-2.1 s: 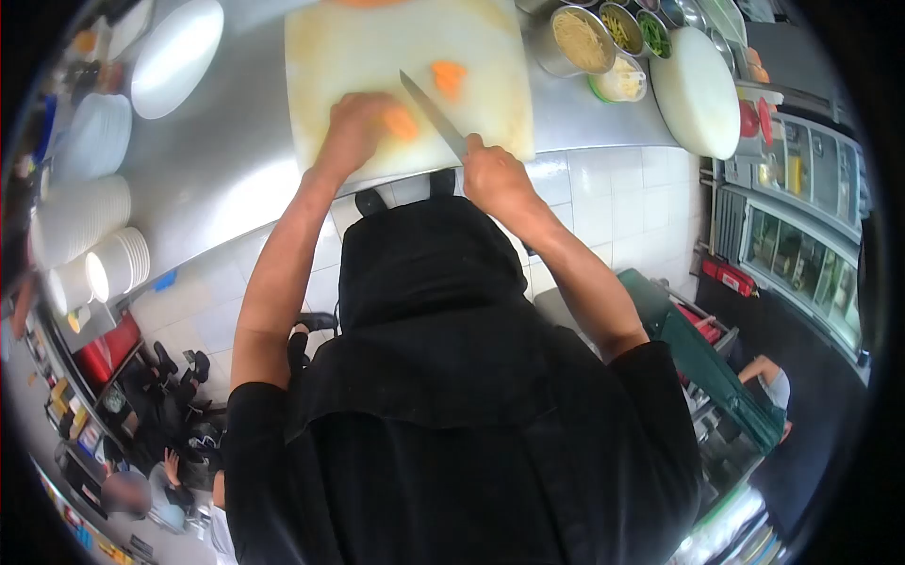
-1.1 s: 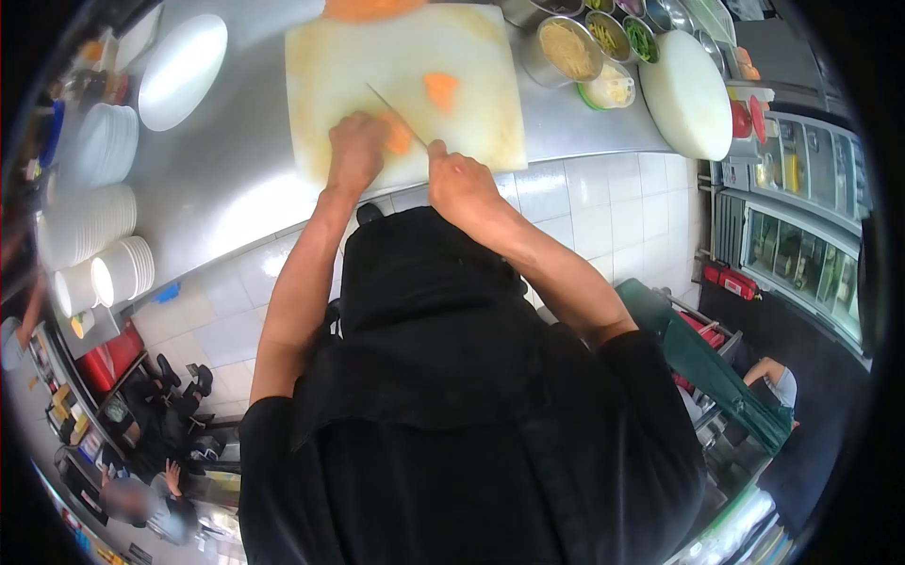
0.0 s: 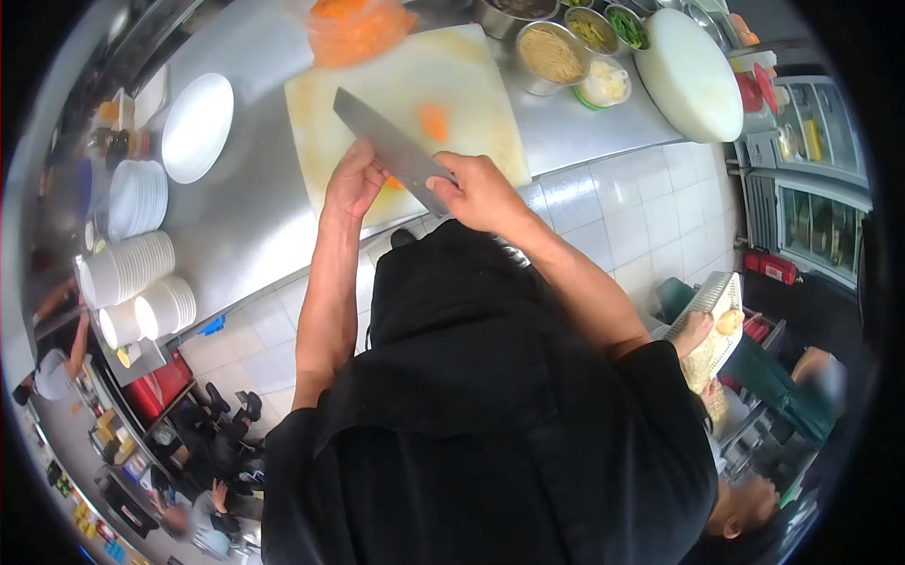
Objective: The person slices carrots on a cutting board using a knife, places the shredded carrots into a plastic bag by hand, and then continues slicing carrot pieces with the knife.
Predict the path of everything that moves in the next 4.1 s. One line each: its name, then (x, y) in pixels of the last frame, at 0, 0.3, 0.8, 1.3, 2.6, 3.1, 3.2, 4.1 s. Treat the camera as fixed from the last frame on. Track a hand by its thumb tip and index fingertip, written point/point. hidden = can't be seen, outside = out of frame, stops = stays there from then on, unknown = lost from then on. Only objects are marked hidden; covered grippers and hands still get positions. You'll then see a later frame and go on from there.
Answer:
steel cleaver knife: (394, 150) (435, 125) (406, 167) (389, 167) (388, 177) (410, 182) (436, 173) (458, 203)
stack of carrot slices: (393, 182) (393, 182) (394, 177) (389, 181) (391, 176) (397, 170) (390, 168) (412, 172)
small carrot piece: hidden (373, 144) (391, 91) stops
left hand: (365, 133)/(381, 129) (359, 139)/(369, 132) (381, 167)/(382, 162) (381, 168)/(383, 165) (377, 178)/(381, 176) (370, 188)/(346, 167) (412, 199)/(403, 158) (433, 169)/(404, 141)
right hand: (435, 179)/(433, 171) (463, 159)/(464, 149) (457, 199)/(456, 193) (437, 196)/(436, 190) (439, 204)/(436, 198) (460, 196)/(455, 192) (466, 192)/(450, 180) (479, 213)/(478, 223)

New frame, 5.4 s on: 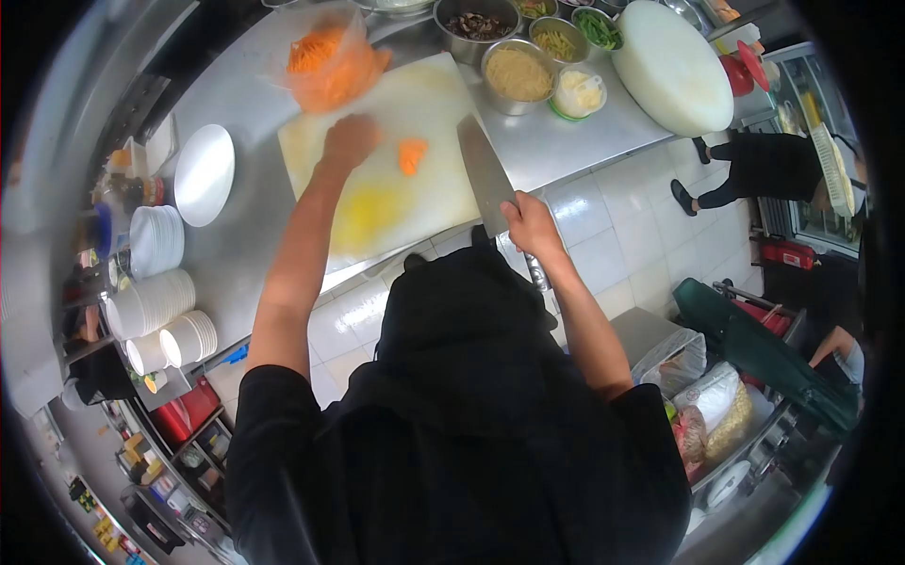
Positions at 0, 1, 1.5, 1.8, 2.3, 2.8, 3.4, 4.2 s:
steel cleaver knife: (486, 177) (463, 185) (396, 205) (396, 202) (389, 209) (385, 208) (383, 211) (448, 177)
small carrot piece: (373, 134) (375, 183) (394, 209) (392, 212) (398, 214) (396, 218) (396, 218) hidden
left hand: (368, 133)/(367, 129) (373, 159)/(377, 166) (395, 215)/(384, 191) (385, 212)/(379, 196) (385, 210)/(389, 207) (384, 212)/(387, 208) (382, 213)/(384, 212) (411, 167)/(407, 142)
right hand: (507, 199)/(513, 212) (488, 210)/(493, 220) (437, 236)/(438, 230) (445, 236)/(444, 229) (436, 241)/(436, 239) (430, 243)/(431, 238) (429, 245)/(428, 241) (477, 214)/(484, 215)

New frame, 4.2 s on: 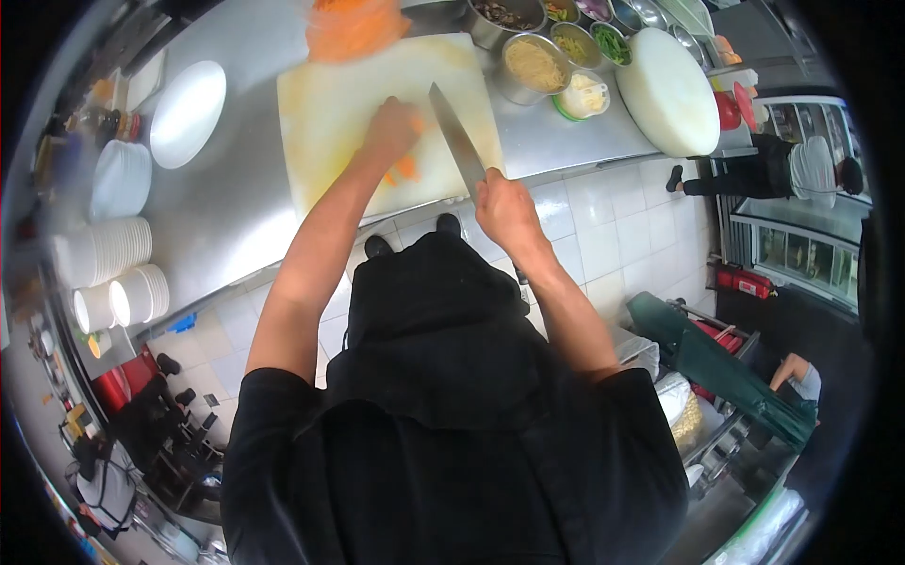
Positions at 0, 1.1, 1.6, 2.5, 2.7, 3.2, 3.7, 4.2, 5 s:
steel cleaver knife: (460, 144) (379, 178) (370, 183) (369, 185) (370, 187) (375, 189) (375, 190) (380, 184) (364, 191)
broad carrot piece: (416, 123) (364, 179) (364, 182) (358, 186) (359, 187) (344, 192) (329, 197) (354, 185) (353, 190)
left hand: (412, 133)/(413, 109) (353, 179)/(355, 176) (352, 180)/(354, 177) (345, 185)/(355, 181) (350, 183)/(354, 180) (348, 181)/(352, 180) (332, 198)/(328, 187) (354, 183)/(350, 177) (344, 186)/(345, 182)
right hand: (484, 184)/(489, 187) (417, 211)/(423, 211) (415, 214)/(414, 212) (407, 218)/(419, 220) (413, 220)/(415, 219) (412, 212)/(416, 210) (409, 211)/(418, 213) (419, 212)/(422, 211) (418, 224)/(416, 221)

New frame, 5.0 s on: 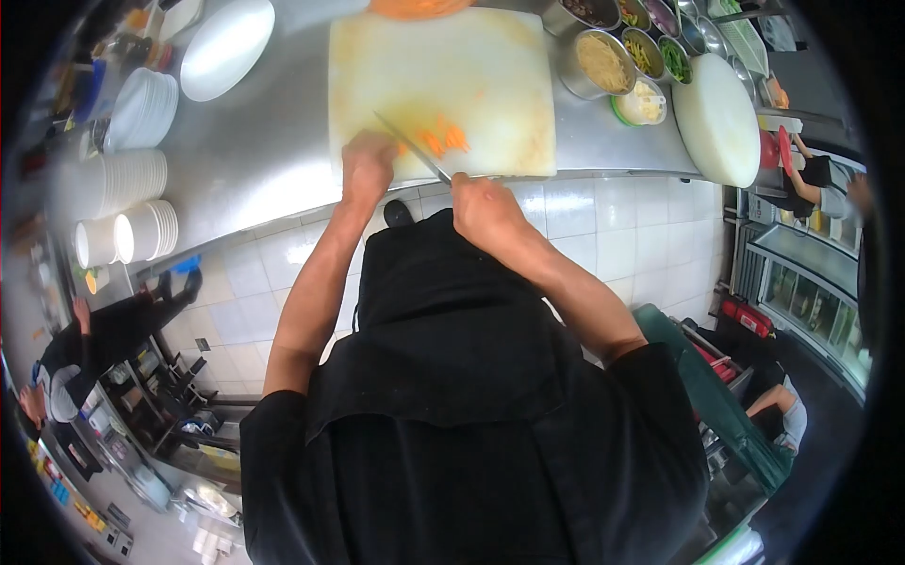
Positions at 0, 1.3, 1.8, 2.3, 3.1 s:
steel cleaver knife: (417, 151) (439, 154) (515, 145) (499, 163) (516, 74)
bunch of shredded carrot: (445, 138) (434, 130) (439, 128) (467, 122) (390, 97)
left hand: (392, 143)/(393, 139) (407, 151)/(396, 117) (447, 151)/(425, 94) (488, 122)/(474, 83) (388, 70)/(390, 70)
right hand: (469, 196)/(467, 193) (487, 178)/(481, 170) (564, 186)/(563, 174) (512, 163)/(513, 176) (507, 124)/(509, 113)

